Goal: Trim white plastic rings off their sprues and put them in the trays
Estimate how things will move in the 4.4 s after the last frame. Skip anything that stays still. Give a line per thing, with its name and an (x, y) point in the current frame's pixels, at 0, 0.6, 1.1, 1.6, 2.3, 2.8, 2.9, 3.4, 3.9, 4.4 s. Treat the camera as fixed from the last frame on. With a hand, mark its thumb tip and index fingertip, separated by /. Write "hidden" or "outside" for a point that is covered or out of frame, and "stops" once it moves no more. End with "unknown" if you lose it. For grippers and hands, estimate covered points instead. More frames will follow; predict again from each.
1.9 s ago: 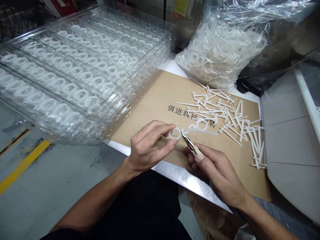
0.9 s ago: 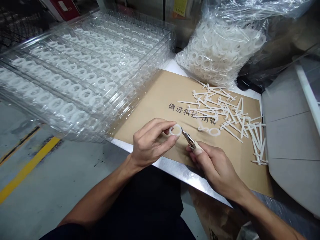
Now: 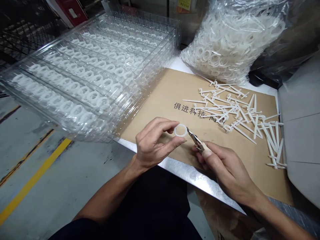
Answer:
cream-handled side cutters: (199, 144) (199, 145) (210, 131) (214, 129) (220, 129) (221, 129) (221, 128) (222, 127) (218, 126) (218, 127)
white plastic ring: (181, 131) (181, 131) (189, 141) (194, 149) (192, 146) (191, 145) (191, 144) (191, 142) (140, 145) hidden
left hand: (188, 139)/(181, 125) (188, 139)/(180, 127) (191, 148)/(190, 136) (195, 158)/(198, 148) (196, 154)/(194, 142) (196, 156)/(191, 140) (195, 152)/(189, 140) (194, 149)/(189, 139) (143, 154)/(149, 133) (120, 39)/(128, 36)
right hand: (202, 148)/(197, 159) (201, 148)/(196, 158) (211, 141)/(198, 142) (200, 142)/(197, 140) (205, 148)/(202, 138) (206, 148)/(201, 137) (206, 147)/(202, 136) (207, 145)/(203, 133) (208, 142)/(201, 131) (209, 142)/(199, 133)

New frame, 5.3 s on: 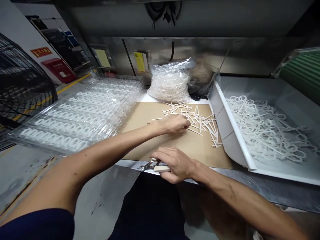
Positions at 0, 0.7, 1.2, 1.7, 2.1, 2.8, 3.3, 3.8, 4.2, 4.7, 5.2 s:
cream-handled side cutters: (154, 165) (153, 168) (147, 170) (148, 169) (162, 144) (161, 142) (162, 143) (162, 142) (162, 142) (163, 142) (163, 140)
white plastic ring: hidden (159, 129) (158, 133) (144, 135) (146, 129) (148, 134) (148, 134) (149, 135) (149, 135) (150, 135) (146, 134)
white plastic sprue: hidden (160, 138) (157, 142) (150, 141) (153, 135) (157, 127) (159, 128) (159, 129) (160, 129) (160, 132) hidden
left hand: (185, 130)/(186, 130) (159, 127)/(159, 129) (162, 133)/(161, 132) (146, 138)/(145, 131) (149, 131)/(144, 127) (150, 138)/(146, 132) (151, 139)/(147, 132) (152, 140)/(147, 132) (152, 140)/(148, 132) (152, 140)/(149, 132) (148, 139)/(144, 131)
right hand: (163, 171)/(152, 163) (162, 172)/(152, 163) (160, 172)/(150, 162) (160, 169)/(152, 160) (161, 151)/(156, 146) (162, 143)/(161, 152) (162, 144)/(162, 153) (162, 143)/(166, 154) (162, 144)/(166, 155) (163, 143)/(163, 154) (164, 142)/(166, 153)

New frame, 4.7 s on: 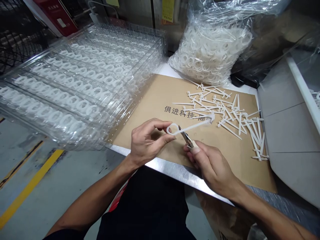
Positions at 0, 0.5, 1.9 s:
cream-handled side cutters: (190, 142) (190, 138) (196, 138)
white plastic ring: (173, 129) (167, 127) (165, 127)
left hand: (174, 136)/(171, 124) (169, 133)/(165, 122) (169, 135)/(165, 122)
right hand: (191, 145)/(185, 157) (193, 143)/(191, 157) (196, 145)/(192, 133)

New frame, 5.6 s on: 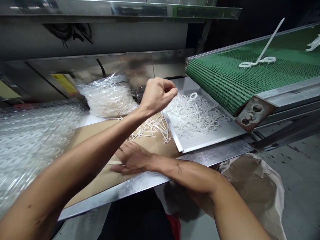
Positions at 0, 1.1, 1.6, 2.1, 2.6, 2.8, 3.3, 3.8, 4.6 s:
cream-handled side cutters: hidden (123, 137) (106, 161) (106, 166) (106, 167) (107, 166) (108, 166) stops
white plastic ring: hidden (102, 173) (80, 165) (86, 166) stops
white plastic ring: hidden (119, 159) (94, 145) (100, 147) stops
white plastic sprue: hidden (111, 165) (87, 153) (94, 154) (95, 156) (96, 156) stops
left hand: (174, 90)/(176, 96) (103, 175)/(104, 169) (85, 165)/(83, 161) (91, 167)/(85, 161) (91, 168)/(85, 162) (92, 168)/(86, 162) stops
right hand: (108, 168)/(114, 153) (122, 143)/(124, 133) (105, 165)/(105, 165) (105, 168)/(104, 173) (104, 169)/(108, 176) (105, 168)/(109, 177) (107, 167)/(110, 176) (106, 168)/(111, 176) (108, 168)/(116, 177)

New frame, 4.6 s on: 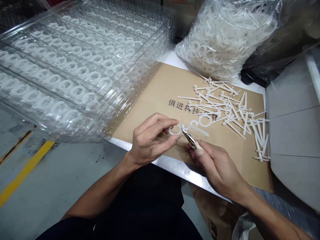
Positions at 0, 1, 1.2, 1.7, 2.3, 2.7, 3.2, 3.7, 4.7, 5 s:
cream-handled side cutters: (193, 142) (191, 139) (191, 140) (191, 140) (191, 141) (195, 137) (193, 137) (193, 141) (173, 154) (170, 161)
white plastic ring: (175, 129) (171, 127) (171, 127) (171, 126) (173, 126) (166, 131) hidden hidden hidden hidden
white plastic ring: (206, 120) hidden hidden hidden hidden hidden hidden hidden hidden (193, 121)
white plastic sprue: (193, 127) hidden hidden hidden hidden hidden hidden hidden hidden (203, 121)
left hand: (179, 134)/(181, 123) (182, 136)/(175, 120) (181, 136)/(174, 120) (181, 136)/(174, 120) (180, 134)/(175, 120) (170, 138)/(174, 124) (112, 18)/(116, 11) (133, 17)/(146, 13) (246, 116)/(246, 110) (199, 122)/(195, 114)
right hand: (194, 147)/(193, 160) (194, 145)/(192, 159) (194, 145)/(191, 158) (194, 145)/(191, 158) (195, 145)/(193, 159) (197, 142)/(194, 153) (197, 143)/(191, 152) (197, 145)/(191, 155) (177, 167)/(182, 152) (176, 172)/(179, 156)

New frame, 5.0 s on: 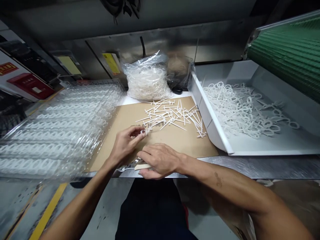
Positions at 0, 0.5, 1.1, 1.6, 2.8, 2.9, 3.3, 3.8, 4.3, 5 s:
cream-handled side cutters: (133, 166) (136, 160) (141, 143) (144, 142) (145, 142) (145, 141) (146, 141) (146, 141) (146, 141) (146, 132)
white plastic ring: (143, 133) (141, 137) (128, 135) (127, 137) (129, 137) (129, 138) (130, 138) (125, 137) (124, 137) (134, 142)
white plastic sprue: (152, 130) (147, 132) (134, 129) (139, 128) (141, 129) (141, 129) (163, 134) stops
left hand: (145, 132)/(145, 128) (142, 139)/(142, 135) (130, 137)/(128, 131) (130, 138)/(127, 132) (132, 140)/(129, 133) (132, 139)/(129, 133) (133, 139)/(130, 134) (131, 141)/(125, 134) (130, 140)/(123, 134) (140, 146)/(133, 139)
right hand: (139, 172)/(142, 161) (141, 166)/(141, 159) (142, 145)/(145, 154) (144, 144)/(150, 153) (145, 143)/(149, 153) (145, 143)/(150, 153) (146, 142)/(154, 153) (146, 143)/(153, 153) (145, 143)/(152, 153) (144, 139)/(146, 143)

